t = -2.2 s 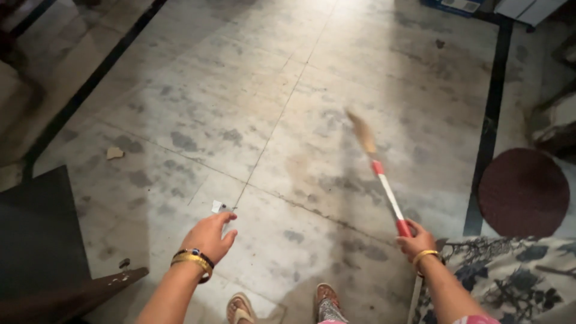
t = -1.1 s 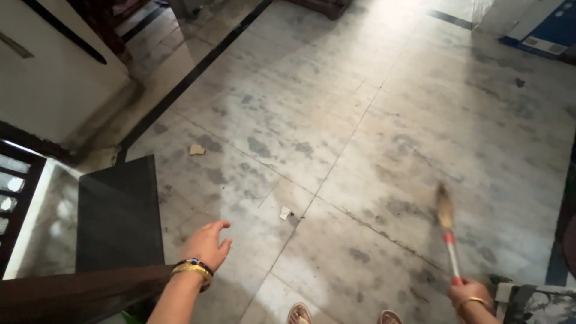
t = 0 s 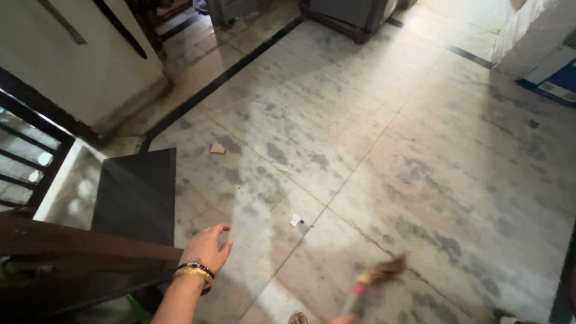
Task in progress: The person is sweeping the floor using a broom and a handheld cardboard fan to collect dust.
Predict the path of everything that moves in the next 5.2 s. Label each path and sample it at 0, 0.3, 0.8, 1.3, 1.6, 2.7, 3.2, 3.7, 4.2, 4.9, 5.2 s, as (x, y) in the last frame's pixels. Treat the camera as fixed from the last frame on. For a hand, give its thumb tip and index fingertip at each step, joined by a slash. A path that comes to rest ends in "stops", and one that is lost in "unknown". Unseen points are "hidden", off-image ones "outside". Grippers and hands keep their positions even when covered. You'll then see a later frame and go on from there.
grass broom with red and silver handle: (314, 237) (268, 227) (388, 161) (432, 190) (365, 156) (381, 108) (388, 125) (449, 64) (446, 66) (508, 75) (450, 72)
left hand: (229, 242)/(225, 227) (216, 253)/(211, 238) (256, 213)/(253, 200) (282, 168)/(279, 158) (290, 155)/(287, 148) (290, 98)/(288, 94) (328, 77)/(327, 73) (392, 39)/(390, 35) (406, 29)/(405, 26) (425, 6)/(423, 5) (431, 8)/(427, 7)

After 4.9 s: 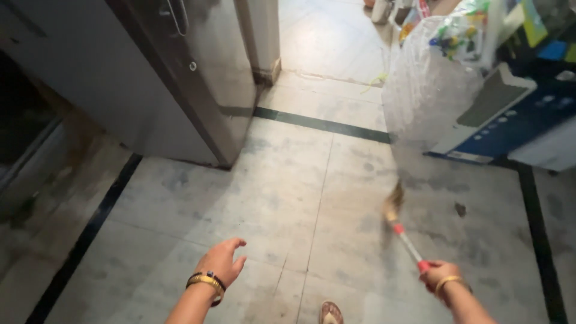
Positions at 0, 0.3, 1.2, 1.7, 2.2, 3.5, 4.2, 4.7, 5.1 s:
grass broom with red and silver handle: (398, 229) (330, 237) (328, 209) (383, 177) (364, 125) (350, 200) (293, 225) outside (170, 288)
left hand: (243, 258)/(242, 244) (257, 246)/(253, 235) (254, 235)/(249, 224) (258, 196)/(254, 186) (244, 161)/(241, 153) (194, 296)/(186, 285) outside outside outside
right hand: (419, 276)/(420, 263) (399, 279)/(387, 260) (399, 239)/(387, 225) (410, 213)/(408, 204) (395, 173)/(397, 160) (371, 235)/(369, 231) (326, 277)/(327, 261) outside outside/(226, 316)

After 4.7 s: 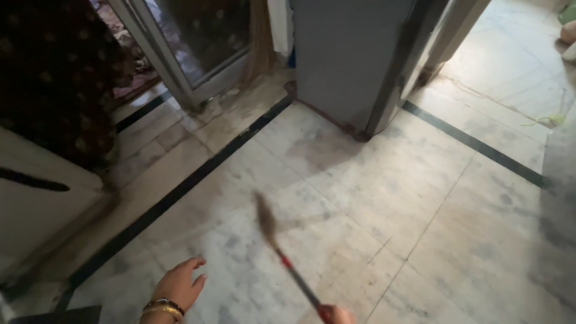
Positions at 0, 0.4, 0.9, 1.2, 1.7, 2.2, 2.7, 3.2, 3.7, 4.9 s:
grass broom with red and silver handle: (285, 261) (319, 199) (421, 274) (305, 288) (356, 283) outside (281, 289) (109, 307) (233, 203) (201, 200)
left hand: (204, 276)/(201, 262) (185, 302)/(182, 285) outside outside outside outside outside outside outside (23, 221)/(30, 215)
right hand: (329, 311)/(325, 305) (355, 266)/(354, 245) (426, 318)/(430, 310) outside outside outside outside outside (237, 237)/(242, 231) (224, 239)/(227, 231)

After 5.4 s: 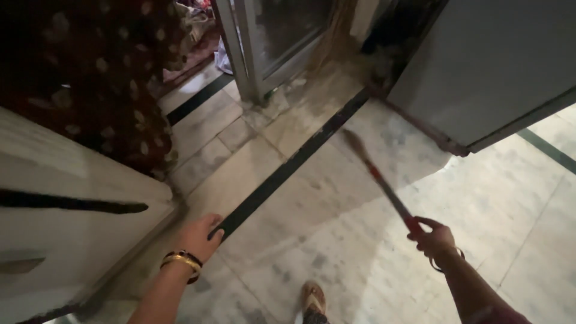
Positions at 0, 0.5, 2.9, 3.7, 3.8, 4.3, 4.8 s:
grass broom with red and silver handle: (375, 174) (365, 167) outside (197, 183) (231, 165) (237, 179) (242, 117)
left hand: (220, 232)/(217, 220) (203, 239)/(198, 229) unknown
right hand: (410, 236)/(410, 222) (383, 210)/(380, 201) outside (290, 192)/(280, 171) (312, 184)/(309, 167) (302, 181)/(297, 174) (273, 127)/(280, 128)

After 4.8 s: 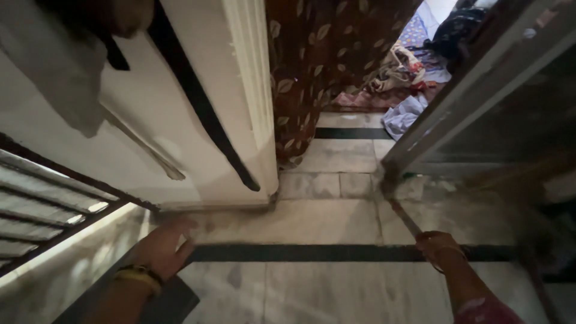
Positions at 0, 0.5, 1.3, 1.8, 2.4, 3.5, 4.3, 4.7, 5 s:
grass broom with red and silver handle: (397, 207) (349, 206) (287, 241) (261, 265) (183, 234) (74, 176) (52, 182) (55, 170) (58, 172)
dark door with barred lower panel: (43, 202) (43, 202) (43, 202) (43, 202) (43, 202) outside outside outside outside
left hand: (192, 241)/(196, 224) (215, 219)/(214, 205) (166, 262)/(167, 246) (44, 319)/(48, 294) outside outside outside outside outside
right hand: (419, 240)/(423, 244) (426, 227)/(421, 223) (341, 266)/(334, 262) (285, 297)/(289, 292) (205, 266)/(216, 262) (87, 166)/(83, 172) (51, 154)/(53, 168) (68, 139)/(62, 147) (80, 141)/(74, 145)

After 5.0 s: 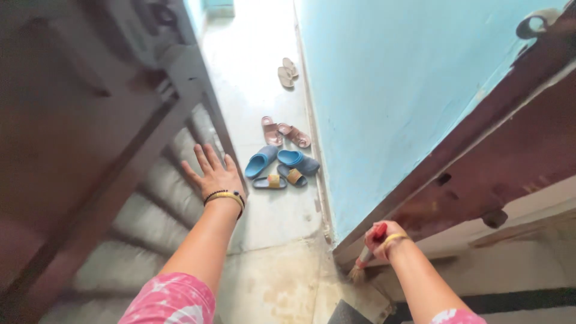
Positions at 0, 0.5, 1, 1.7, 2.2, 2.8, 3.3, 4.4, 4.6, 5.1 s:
grass broom with red and silver handle: (363, 259) (405, 290) outside outside outside outside outside outside outside outside
dark rectangular doormat: (347, 316) (347, 316) (347, 316) (347, 316) (347, 316) (347, 316) (347, 316) outside outside outside
dark door with barred lower panel: (112, 162) (168, 151) hidden hidden hidden hidden hidden hidden hidden hidden
left hand: (230, 177)/(223, 153) (306, 220)/(306, 216) (355, 272)/(360, 266) outside outside outside outside/(342, 302) outside outside outside
right hand: (374, 222)/(382, 229) (463, 295)/(458, 298) outside outside outside outside outside outside outside outside

